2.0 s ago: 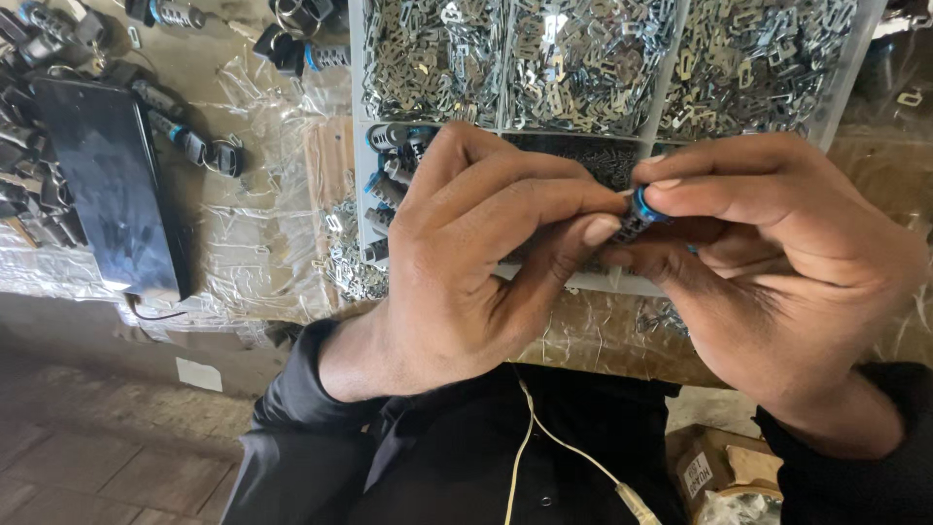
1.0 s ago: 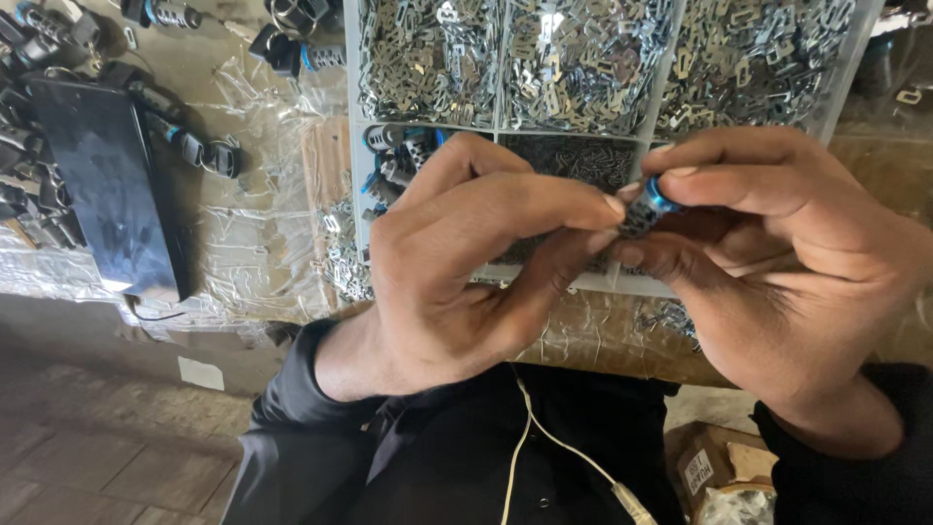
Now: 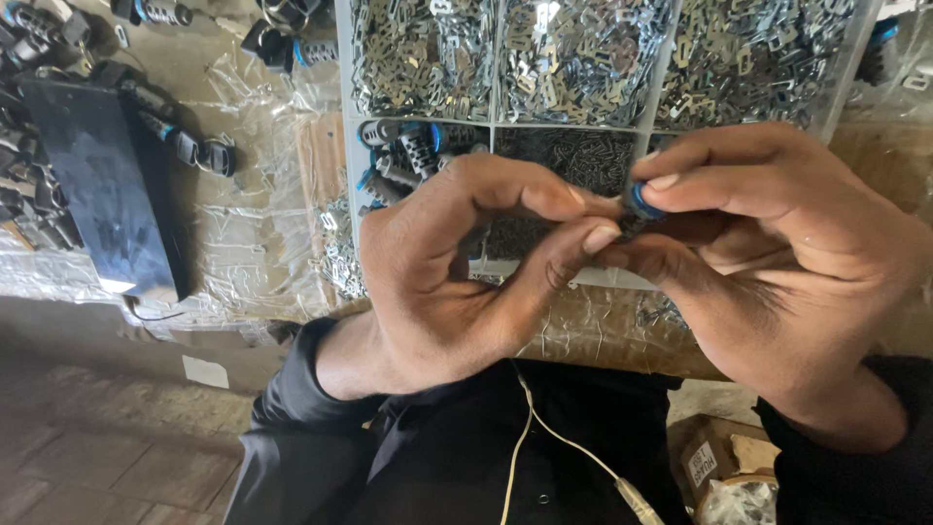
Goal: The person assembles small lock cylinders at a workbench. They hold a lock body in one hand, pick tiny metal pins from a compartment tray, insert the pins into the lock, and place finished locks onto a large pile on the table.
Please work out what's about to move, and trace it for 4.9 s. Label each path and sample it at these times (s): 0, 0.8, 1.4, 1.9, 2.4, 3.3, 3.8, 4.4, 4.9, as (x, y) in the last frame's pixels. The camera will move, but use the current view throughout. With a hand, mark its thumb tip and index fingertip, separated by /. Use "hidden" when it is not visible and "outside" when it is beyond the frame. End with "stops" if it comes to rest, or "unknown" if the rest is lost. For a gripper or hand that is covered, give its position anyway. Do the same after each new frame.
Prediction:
grey lock cylinder with blue cap: (637, 210) (634, 234) (637, 233) (651, 209) (667, 179) (638, 209) (677, 193) (653, 212) (650, 217)
left hand: (591, 237)/(565, 206) (587, 239)/(550, 219) (593, 242)/(560, 221) (593, 276)/(563, 235) (597, 211)/(567, 192) (604, 202)/(603, 173) (580, 199)/(574, 180) (596, 210)/(587, 177) (608, 238)/(606, 211)
right hand: (632, 234)/(665, 183) (624, 250)/(668, 199) (621, 237)/(665, 207) (593, 263)/(606, 242) (654, 213)/(692, 131) (637, 219)/(656, 182) (656, 224)/(707, 162) (648, 232)/(690, 178) (640, 231)/(682, 183)

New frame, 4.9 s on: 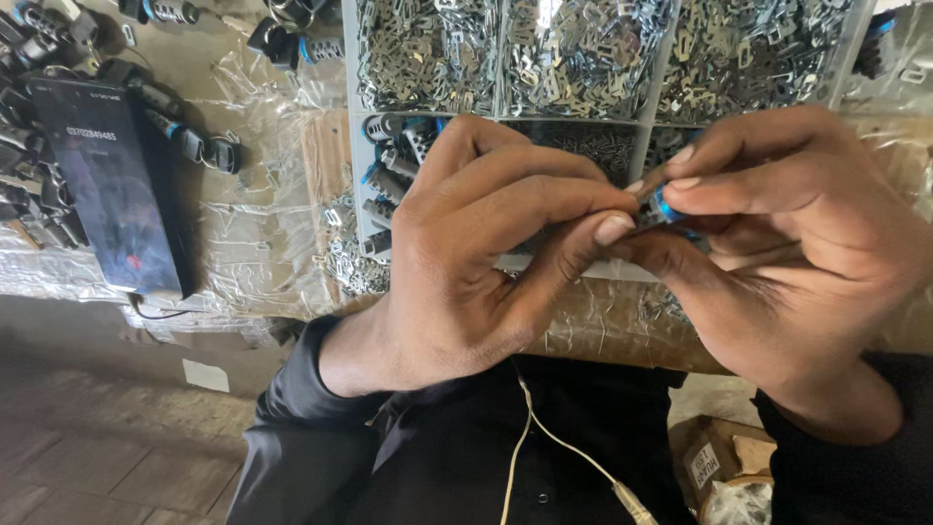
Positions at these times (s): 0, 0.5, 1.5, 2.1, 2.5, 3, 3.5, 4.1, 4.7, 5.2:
grey lock cylinder with blue cap: (652, 211) (648, 196) (652, 226) (718, 170) (732, 160) (752, 155) (750, 159) (760, 154) (757, 152) (742, 156)
left hand: (610, 231)/(608, 204) (605, 209)/(594, 172) (620, 258)/(598, 215) (190, 260)/(148, 261) (201, 261)/(113, 251) (213, 257)/(149, 249) (223, 261)/(171, 256) (209, 272)/(118, 248) (224, 257)/(116, 209) (196, 204)/(80, 156)
right hand: (642, 225)/(683, 177) (649, 214)/(679, 173) (628, 243)/(681, 207) (685, 202)/(723, 149) (703, 200)/(746, 156) (714, 196)/(760, 133) (716, 201)/(762, 150) (727, 194)/(759, 144) (727, 194)/(763, 143) (711, 197)/(751, 134)

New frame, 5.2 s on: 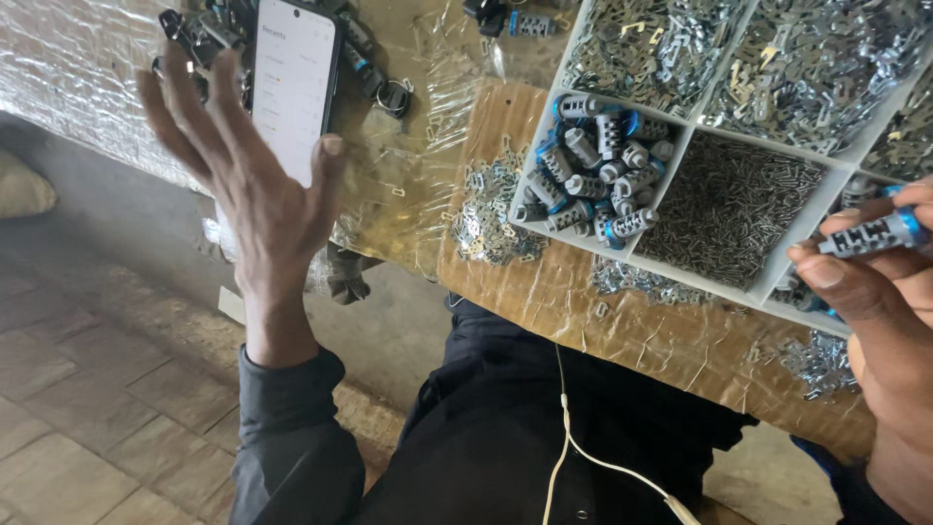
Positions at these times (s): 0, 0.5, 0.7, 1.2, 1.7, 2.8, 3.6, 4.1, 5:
grey lock cylinder with blue cap: (870, 235) (837, 219) (834, 210) (772, 451) (744, 430) (915, 508) (644, 455) (642, 413) (643, 427)
left hand: (331, 139)/(249, 70) (673, 232)/(712, 204) (674, 233)/(707, 197) outside unknown
right hand: (823, 268)/(888, 215) (815, 253)/(916, 191) (800, 239)/(899, 157) (731, 460)/(802, 441) (718, 446)/(774, 434) outside (622, 469)/(664, 438) (622, 438)/(664, 395) (620, 450)/(666, 415)

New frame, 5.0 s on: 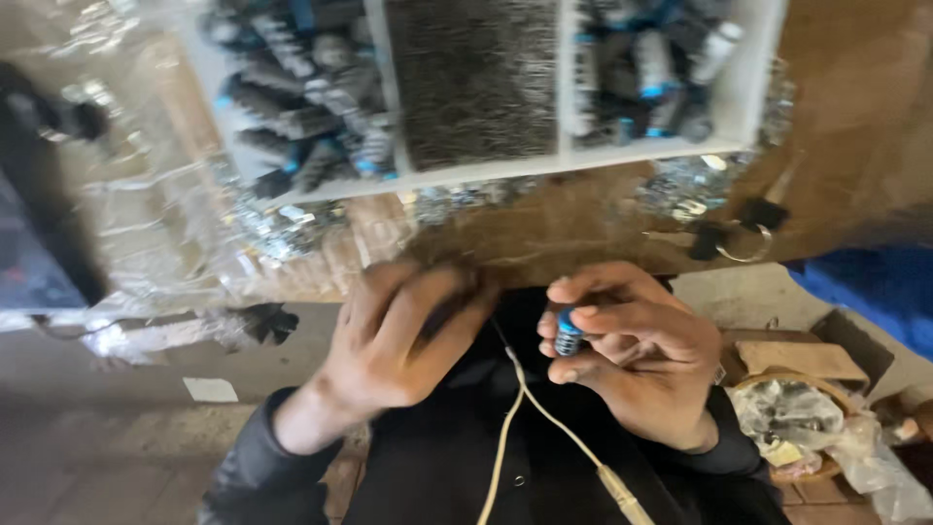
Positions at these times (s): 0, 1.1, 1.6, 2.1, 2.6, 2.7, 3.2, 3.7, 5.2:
grey lock cylinder with blue cap: (569, 332) (630, 351) (612, 344) (551, 388) (615, 339) (602, 340) (561, 388) (597, 374) (579, 319)
left hand: (472, 294)/(493, 269) (569, 284)/(575, 245) (572, 358)/(584, 346) (556, 395)/(567, 359) (576, 328)/(600, 308) (585, 352)/(598, 345) (552, 398)/(568, 374) (604, 402)/(614, 358) (498, 282)/(493, 270)
right hand: (560, 364)/(581, 311) (613, 370)/(638, 327) (597, 374)/(619, 315) (569, 409)/(573, 365) (601, 364)/(626, 315) (590, 368)/(613, 314) (564, 401)/(560, 357) (608, 413)/(604, 364) (569, 350)/(585, 292)

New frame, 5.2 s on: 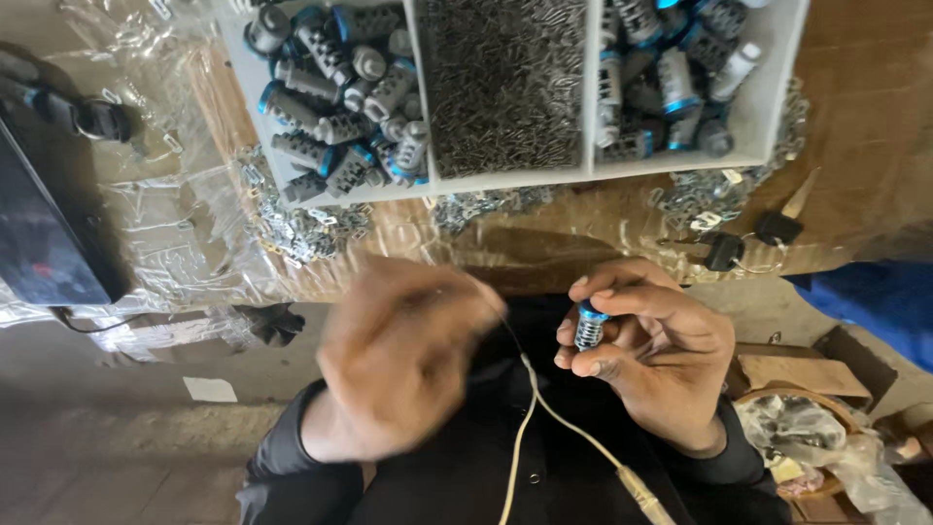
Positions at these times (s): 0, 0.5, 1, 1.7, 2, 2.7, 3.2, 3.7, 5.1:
grey lock cylinder with blue cap: (589, 327) (517, 384) (562, 337) (581, 396) (823, 320) (510, 382) hidden hidden hidden
grey lock cylinder with blue cap: hidden hidden hidden hidden hidden hidden (665, 75) (574, 65) (602, 134)
pair of black-headed keys on a ring: (755, 245) (755, 245) (755, 245) (755, 245) (747, 255) (458, 388) hidden hidden hidden
left hand: (511, 288)/(508, 276) (501, 405)/(500, 352) (416, 315)/(423, 289) (581, 414)/(605, 356) (694, 289)/(747, 243) (477, 417)/(461, 388) (469, 146)/(458, 135) (490, 122)/(501, 68) (559, 143)/(526, 114)
right hand: (579, 357)/(596, 300) (529, 402)/(523, 356) (562, 358)/(563, 306) (601, 420)/(595, 372) (801, 334)/(814, 325) (533, 363)/(518, 315) (683, 109)/(680, 43) (608, 98)/(597, 31) (597, 154)/(625, 98)

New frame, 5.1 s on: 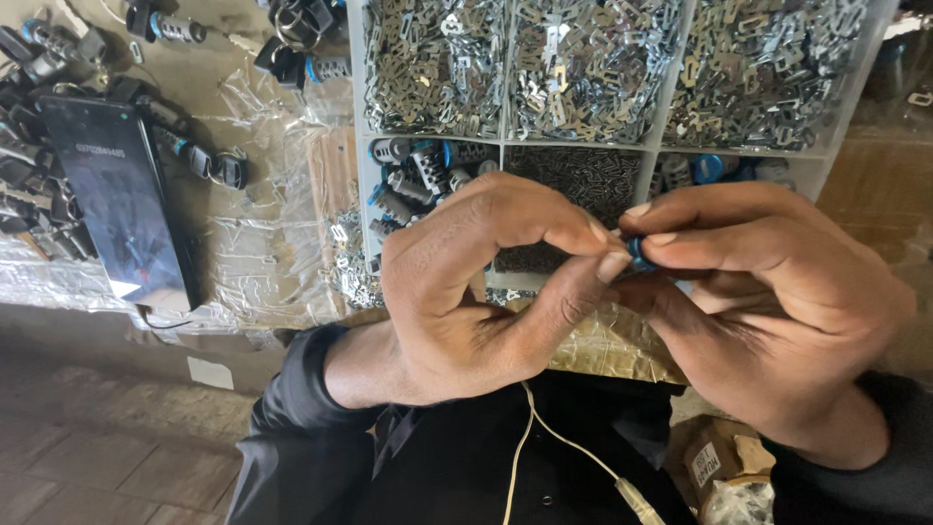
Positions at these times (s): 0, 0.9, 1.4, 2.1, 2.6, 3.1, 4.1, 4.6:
grey lock cylinder with blue cap: (636, 255) (641, 230) (645, 233) (634, 253) (622, 249) (652, 216) (652, 225) (640, 242)
left hand: (600, 263)/(577, 239) (570, 241)/(579, 227) (599, 237)/(597, 207) (607, 252)/(570, 235) (607, 266)/(577, 238) (582, 223)/(571, 206) (583, 217)/(571, 199) (594, 241)/(593, 224)
right hand: (629, 269)/(660, 233) (647, 258)/(674, 202) (649, 255)/(679, 201) (623, 266)/(658, 231) (623, 268)/(646, 242) (656, 241)/(678, 178) (649, 255)/(681, 196) (640, 260)/(676, 208)

